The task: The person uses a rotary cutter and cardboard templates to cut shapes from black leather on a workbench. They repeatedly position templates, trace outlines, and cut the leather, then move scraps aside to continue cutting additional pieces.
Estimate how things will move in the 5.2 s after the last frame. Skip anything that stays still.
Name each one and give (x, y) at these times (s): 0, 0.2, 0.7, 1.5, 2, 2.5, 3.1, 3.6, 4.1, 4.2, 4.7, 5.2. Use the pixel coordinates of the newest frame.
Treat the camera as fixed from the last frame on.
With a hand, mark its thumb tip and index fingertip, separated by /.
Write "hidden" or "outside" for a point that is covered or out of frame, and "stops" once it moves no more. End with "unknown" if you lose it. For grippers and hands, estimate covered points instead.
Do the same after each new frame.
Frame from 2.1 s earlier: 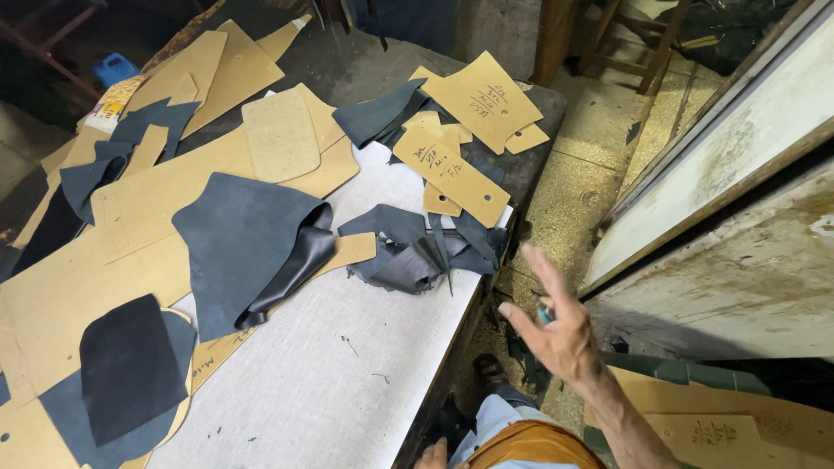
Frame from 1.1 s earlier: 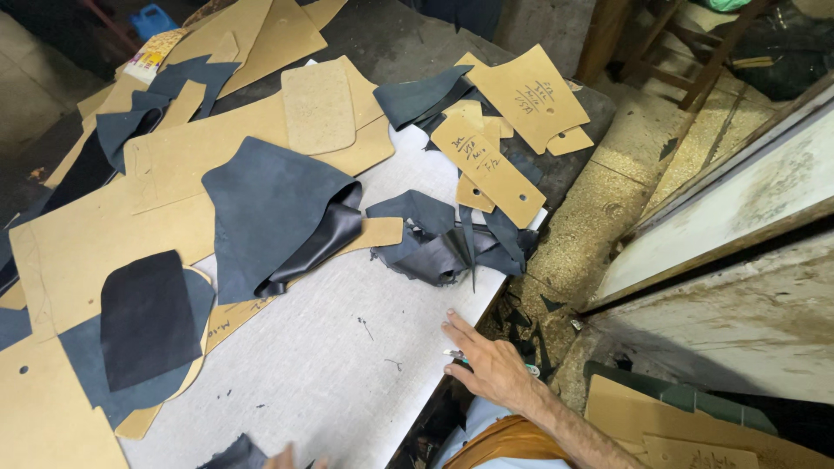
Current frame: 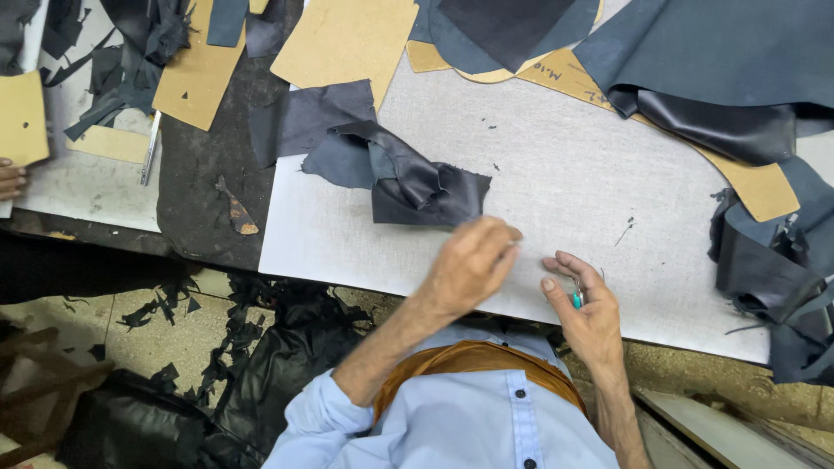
teal-handled cutter: (576, 298) (534, 277) (493, 249) outside (563, 356) (661, 244) (653, 252) (644, 315) (623, 320) (620, 317) (620, 313) (625, 322)
ragged black leather piece: (410, 180) (419, 187) (409, 195) (641, 168) (567, 201) (558, 196) (547, 203) (535, 236) (524, 226) (533, 229) (527, 221) (523, 228)
left hand: (515, 241)/(513, 223) (425, 202)/(409, 144) (386, 192)/(382, 181) (525, 117)/(532, 84) (481, 125)/(467, 93) (467, 244)/(448, 248) (452, 225)/(438, 220) (418, 248)/(411, 224) (550, 331)/(554, 249) (562, 316)/(565, 233) (576, 286)/(581, 206) (576, 301)/(567, 215)
right hand: (545, 281)/(556, 255) (503, 271)/(523, 239) (462, 248)/(485, 217) (781, 310)/(809, 294) (536, 334)/(561, 298) (633, 239)/(670, 237) (612, 250)/(651, 247) (607, 298)/(630, 290) (604, 298)/(605, 297) stops

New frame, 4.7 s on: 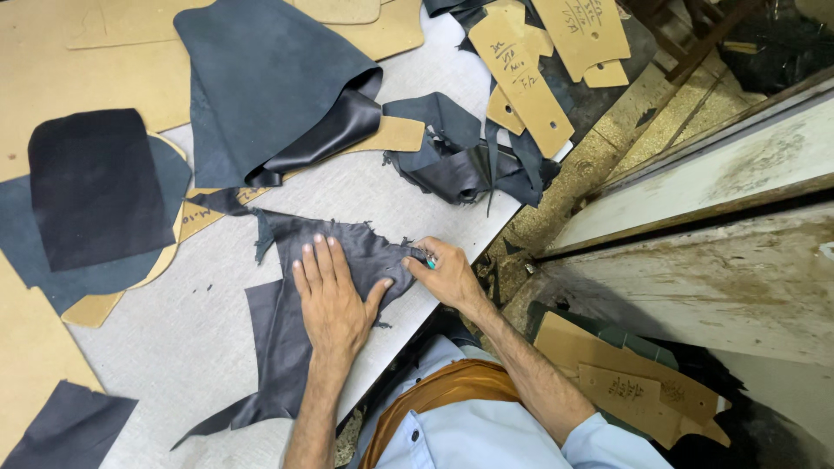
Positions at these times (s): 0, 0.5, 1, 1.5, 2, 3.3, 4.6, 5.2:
teal-handled cutter: (430, 261) (440, 260) (451, 236) (448, 242) (441, 253) (556, 108) hidden (505, 189)
ragged black leather piece: (313, 287) (317, 292) (338, 275) (333, 291) (325, 292) (348, 286) stops
tapered cardboard template: (504, 109) (504, 109) (504, 109) (504, 109) (504, 109) (504, 109) (546, 94) (452, 235)
cardboard template marked F/2: (521, 81) (521, 81) (521, 81) (521, 81) (521, 81) (523, 62) hidden hidden
left hand: (389, 280)/(329, 240) (401, 287)/(330, 253) (376, 315)/(306, 301) (370, 329)/(305, 316) (375, 338)/(321, 313) (439, 260)/(383, 237) (477, 238)/(406, 223) (441, 287)/(430, 283)
right hand: (408, 261)/(412, 260) (415, 262)/(416, 255) (424, 241)/(431, 234) (421, 246)/(426, 237) (415, 252)/(419, 242) (533, 127)/(565, 76) (536, 74)/(545, 66) (478, 186)/(475, 170)

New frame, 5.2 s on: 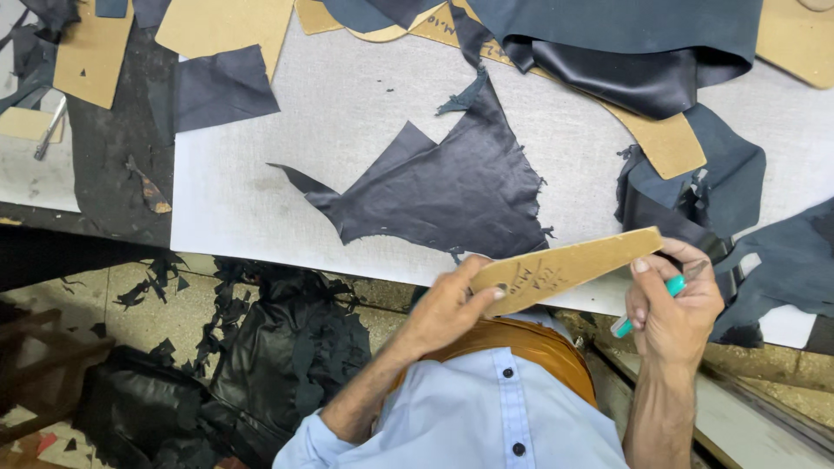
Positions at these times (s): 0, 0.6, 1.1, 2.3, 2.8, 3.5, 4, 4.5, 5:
teal-handled cutter: (658, 297) (507, 225) (504, 203) (479, 179) (505, 230) (506, 225) (518, 223) (512, 235) (510, 236)
tapered cardboard template: (563, 270) (444, 181) (435, 174) (434, 173) (511, 157) (440, 182) (452, 174) stops
left hand: (501, 290)/(498, 275) (391, 218)/(379, 168) (390, 221)/(373, 176) (391, 222)/(378, 179) (438, 249)/(426, 216) (372, 205)/(364, 178) (378, 188)/(377, 170) stops
right hand: (640, 265)/(660, 251) (508, 226)/(513, 186) (509, 210)/(504, 169) (475, 186)/(477, 145) (481, 208)/(474, 208) (500, 219)/(505, 193) (512, 216)/(517, 191) (515, 230)/(510, 198) (517, 234)/(510, 198)

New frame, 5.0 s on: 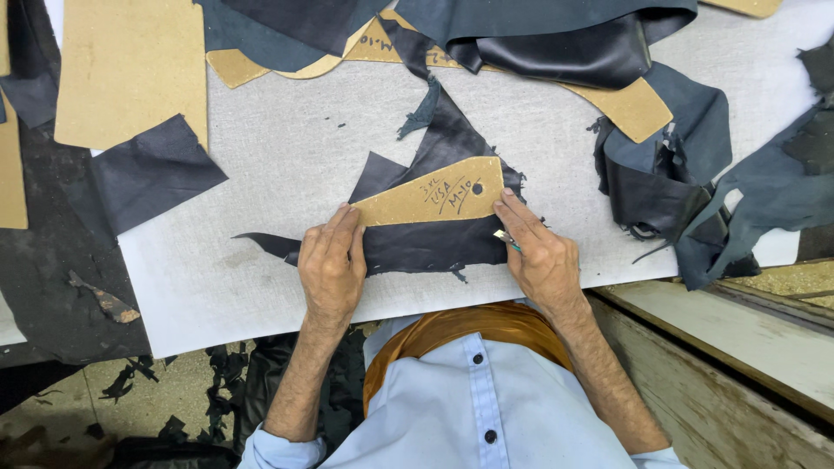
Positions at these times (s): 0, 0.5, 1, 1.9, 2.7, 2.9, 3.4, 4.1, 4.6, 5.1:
teal-handled cutter: (509, 241) (511, 241) (514, 244) (497, 185) (512, 164) (587, 142) (542, 177) (506, 216) (481, 254) hidden
tapered cardboard template: (433, 194) (430, 197) (432, 198) (420, 201) (395, 202) (420, 194) (422, 195) (434, 196) (455, 199) (456, 197)
left hand: (359, 227)/(353, 212) (362, 227)/(357, 215) (363, 226)/(360, 214) (482, 278)/(436, 205) (484, 300)/(452, 212) (484, 301)/(451, 212) (478, 291)/(451, 214) (446, 227)/(483, 179) (444, 206)/(487, 182) (430, 215)/(491, 180)
right hand: (515, 236)/(499, 204) (513, 234)/(498, 201) (514, 239)/(502, 206) (498, 196)/(493, 169) (446, 207)/(421, 173) (514, 171)/(488, 149) (552, 186)/(552, 170) (506, 233)/(512, 215) (474, 259)/(479, 239) (365, 249)/(366, 251)

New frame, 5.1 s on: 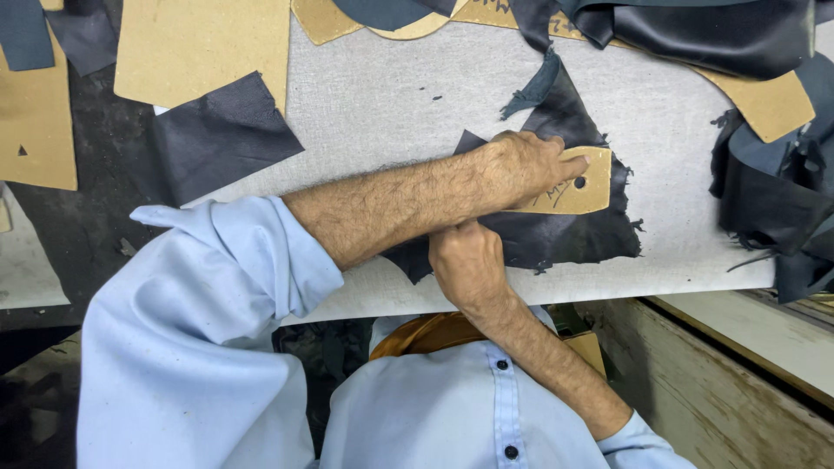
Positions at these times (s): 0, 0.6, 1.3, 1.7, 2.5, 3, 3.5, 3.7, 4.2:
teal-handled cutter: hidden hidden (704, 226) (773, 191) (631, 216) (639, 234) (623, 178) (722, 169) (806, 202)
tapered cardboard template: (560, 185) (564, 183) (570, 177) (581, 179) (560, 167) (480, 132) (480, 132) (480, 132) (465, 112)
tapered leather cutout: hidden hidden hidden hidden hidden (524, 162) (532, 175) (617, 139) (699, 154)
left hand: (511, 200)/(585, 167) (507, 211)/(581, 169) (491, 194)/(573, 165) (492, 193)/(580, 169) (486, 201)/(498, 130) (502, 222)/(467, 150) (514, 229)/(458, 152) (500, 211)/(447, 147) (440, 151)/(426, 145)
right hand: (444, 232)/(443, 235) (460, 254)/(449, 230) (607, 238)/(587, 211) (666, 202)/(638, 192) (617, 213)/(632, 182) (558, 187)/(589, 162) (598, 181)/(611, 176) (677, 167)/(708, 141) (770, 167)/(785, 161)

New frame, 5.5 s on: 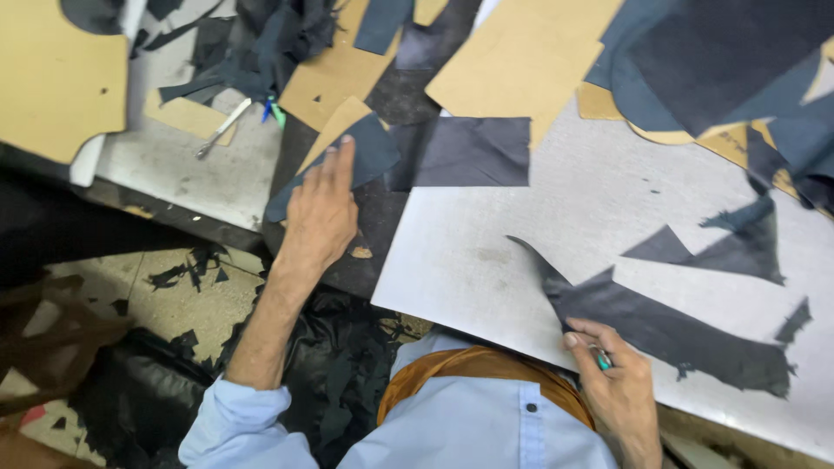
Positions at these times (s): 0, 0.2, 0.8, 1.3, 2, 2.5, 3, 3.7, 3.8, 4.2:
teal-handled cutter: (601, 358) (599, 380) (799, 421) (801, 431) outside outside outside (734, 384) (704, 397) (693, 401)
ragged black leather piece: (665, 332) (665, 332) (661, 339) (637, 328) (635, 339) stops
tapered leather cutout: (345, 163) (331, 175) stops
narrow rectangular cardboard template: hidden hidden hidden hidden outside outside outside (688, 352) (678, 345) (681, 343)
left hand: (351, 205)/(344, 146) (439, 255)/(425, 189) (640, 405)/(650, 336) (707, 437)/(725, 355) (720, 434)/(732, 356) (713, 428)/(723, 351) (713, 429)/(717, 347) (570, 320)/(585, 291) (569, 317)/(586, 292) (568, 320)/(581, 297)
right hand: (570, 339)/(572, 322) (577, 364)/(579, 345) (775, 391)/(801, 394) (790, 413)/(808, 407) outside outside outside (713, 364)/(728, 345) (695, 380)/(711, 356) (688, 394)/(710, 357)

